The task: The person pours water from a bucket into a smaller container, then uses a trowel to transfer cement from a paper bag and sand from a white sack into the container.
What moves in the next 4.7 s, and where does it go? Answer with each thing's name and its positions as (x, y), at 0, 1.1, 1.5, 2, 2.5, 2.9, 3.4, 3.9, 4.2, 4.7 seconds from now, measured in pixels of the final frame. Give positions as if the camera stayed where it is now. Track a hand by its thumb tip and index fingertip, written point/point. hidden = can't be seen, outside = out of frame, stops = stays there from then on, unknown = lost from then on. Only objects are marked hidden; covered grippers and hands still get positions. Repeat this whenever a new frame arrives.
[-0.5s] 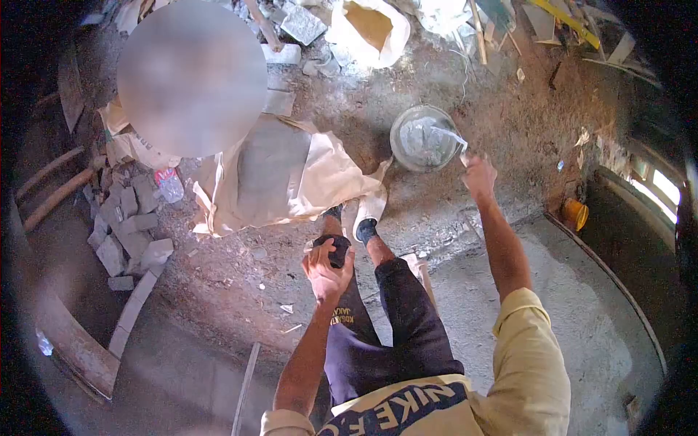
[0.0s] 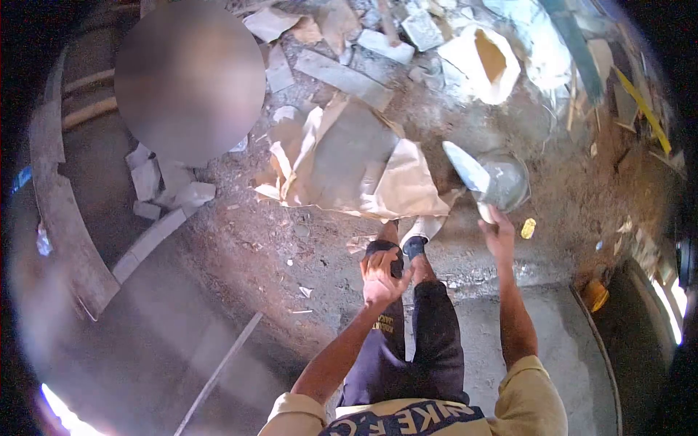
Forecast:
metal trowel with wooden handle: (471, 177) (375, 153) (366, 153) (365, 156) (490, 200) (517, 197) (443, 165) (369, 131) stops
left hand: (411, 266)/(396, 254) (389, 265)/(375, 256) (393, 266)/(378, 255) (392, 263)/(377, 252) (400, 258)/(385, 245) (406, 261)/(392, 249) (406, 254)/(391, 240) (399, 249)/(386, 235) (407, 247)/(393, 239) (430, 278)/(412, 268)
right hand: (482, 221)/(488, 204) (388, 157)/(381, 149) (384, 159)/(378, 150) (396, 164)/(389, 152) (504, 244)/(505, 230) (511, 230)/(518, 224) (458, 205)/(463, 190) (489, 183)/(496, 181) (518, 195)/(528, 191) (513, 203)/(514, 203)

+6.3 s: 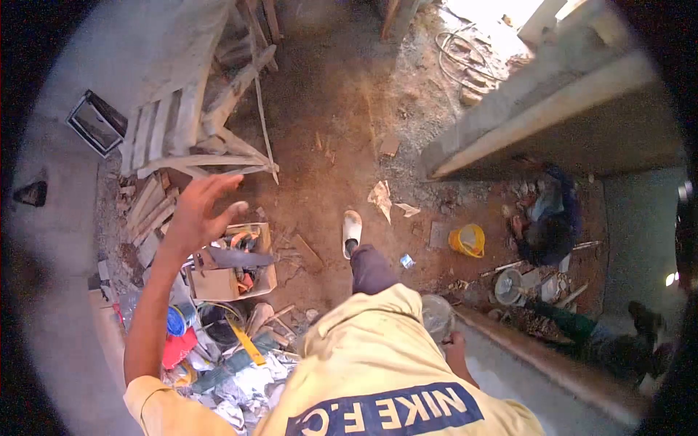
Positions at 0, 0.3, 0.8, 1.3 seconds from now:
small grey bucket: (436, 318) (443, 267) (431, 187) hidden
left hand: (238, 212)/(234, 180) (311, 90)/(308, 74) outside outside
right hand: (449, 329)/(449, 328) (453, 281)/(450, 285) (447, 197)/(441, 197) (415, 136)/(408, 139)

